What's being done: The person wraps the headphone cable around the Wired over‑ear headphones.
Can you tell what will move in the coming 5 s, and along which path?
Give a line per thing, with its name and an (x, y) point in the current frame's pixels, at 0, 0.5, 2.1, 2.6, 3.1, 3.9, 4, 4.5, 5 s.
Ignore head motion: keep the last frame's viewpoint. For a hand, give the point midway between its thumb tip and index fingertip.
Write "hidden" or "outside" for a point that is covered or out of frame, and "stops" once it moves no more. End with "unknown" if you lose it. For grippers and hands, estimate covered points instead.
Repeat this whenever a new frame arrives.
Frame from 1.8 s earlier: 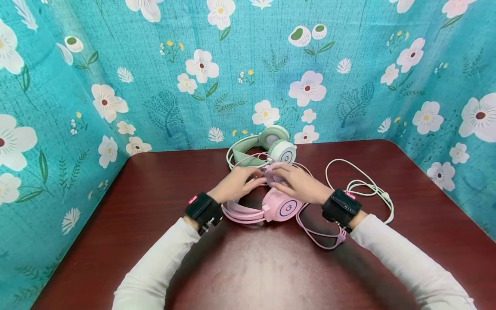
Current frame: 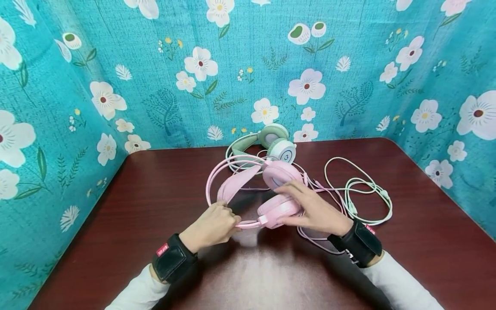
pink wired over-ear headphones: (260, 194) (252, 158) (255, 156) (258, 153) (264, 151) (258, 153) (258, 154) (255, 154) (260, 165)
left hand: (228, 226) (234, 200) (216, 193) (219, 193) (226, 191) (222, 192) (221, 192) (220, 191) (223, 198)

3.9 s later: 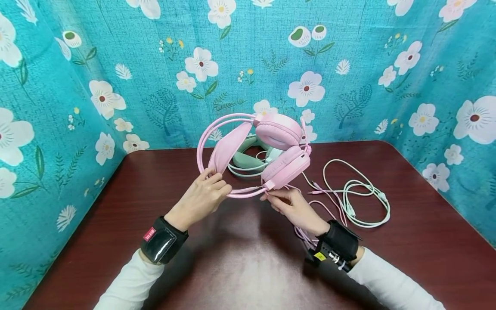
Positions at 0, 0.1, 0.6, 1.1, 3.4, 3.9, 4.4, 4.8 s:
pink wired over-ear headphones: (258, 154) (258, 154) (255, 154) (260, 165) (280, 175) (280, 167) (275, 159) (270, 152)
left hand: (222, 192) (221, 192) (219, 191) (223, 198) (232, 207) (236, 203) (234, 196) (232, 193)
right hand: (260, 200) (261, 200) (266, 189) (277, 171) unknown

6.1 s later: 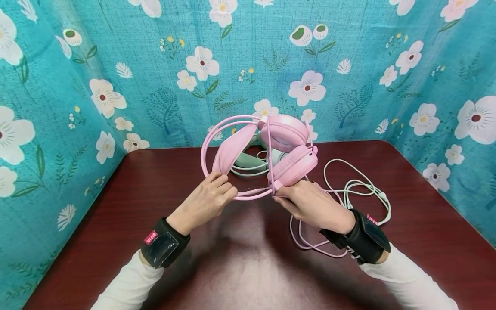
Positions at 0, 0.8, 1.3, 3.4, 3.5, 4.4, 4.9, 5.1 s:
pink wired over-ear headphones: (265, 156) (266, 168) (276, 175) (279, 169) (279, 168) (275, 159) (273, 156) (270, 156)
left hand: (228, 192) (223, 201) (226, 206) (233, 203) (233, 203) (234, 196) stops
right hand: (275, 203) (285, 169) (322, 147) unknown

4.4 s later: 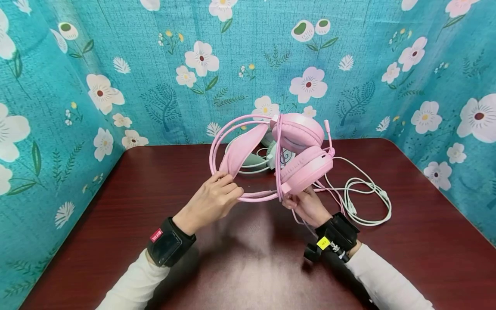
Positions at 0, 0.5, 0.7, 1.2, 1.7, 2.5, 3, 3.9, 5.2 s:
pink wired over-ear headphones: (276, 158) (274, 154) (271, 154) (271, 156) (268, 158) (266, 169) (268, 173) (275, 180) (286, 185)
left hand: (234, 195) (234, 193) (232, 194) (231, 195) (230, 196) (227, 203) (227, 205) (230, 211) (237, 216)

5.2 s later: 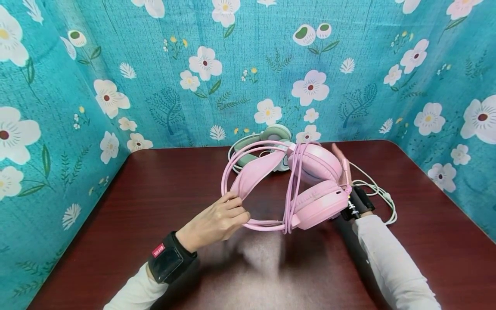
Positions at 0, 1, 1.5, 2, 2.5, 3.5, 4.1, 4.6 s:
pink wired over-ear headphones: (288, 186) (285, 177) (281, 168) (280, 163) (274, 159) (271, 161) (269, 164) (268, 167)
left hand: (239, 217) (239, 210) (240, 205) (239, 201) (236, 200) (235, 201) (235, 203) (235, 206)

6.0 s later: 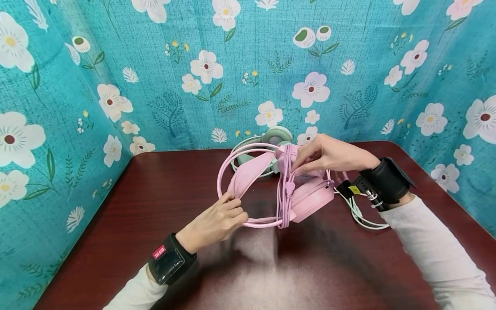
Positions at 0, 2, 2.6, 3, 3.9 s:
pink wired over-ear headphones: (279, 185) (278, 188) (235, 197) (212, 204) (208, 190)
left hand: (238, 217) (232, 219) (199, 231) (178, 233) (180, 199)

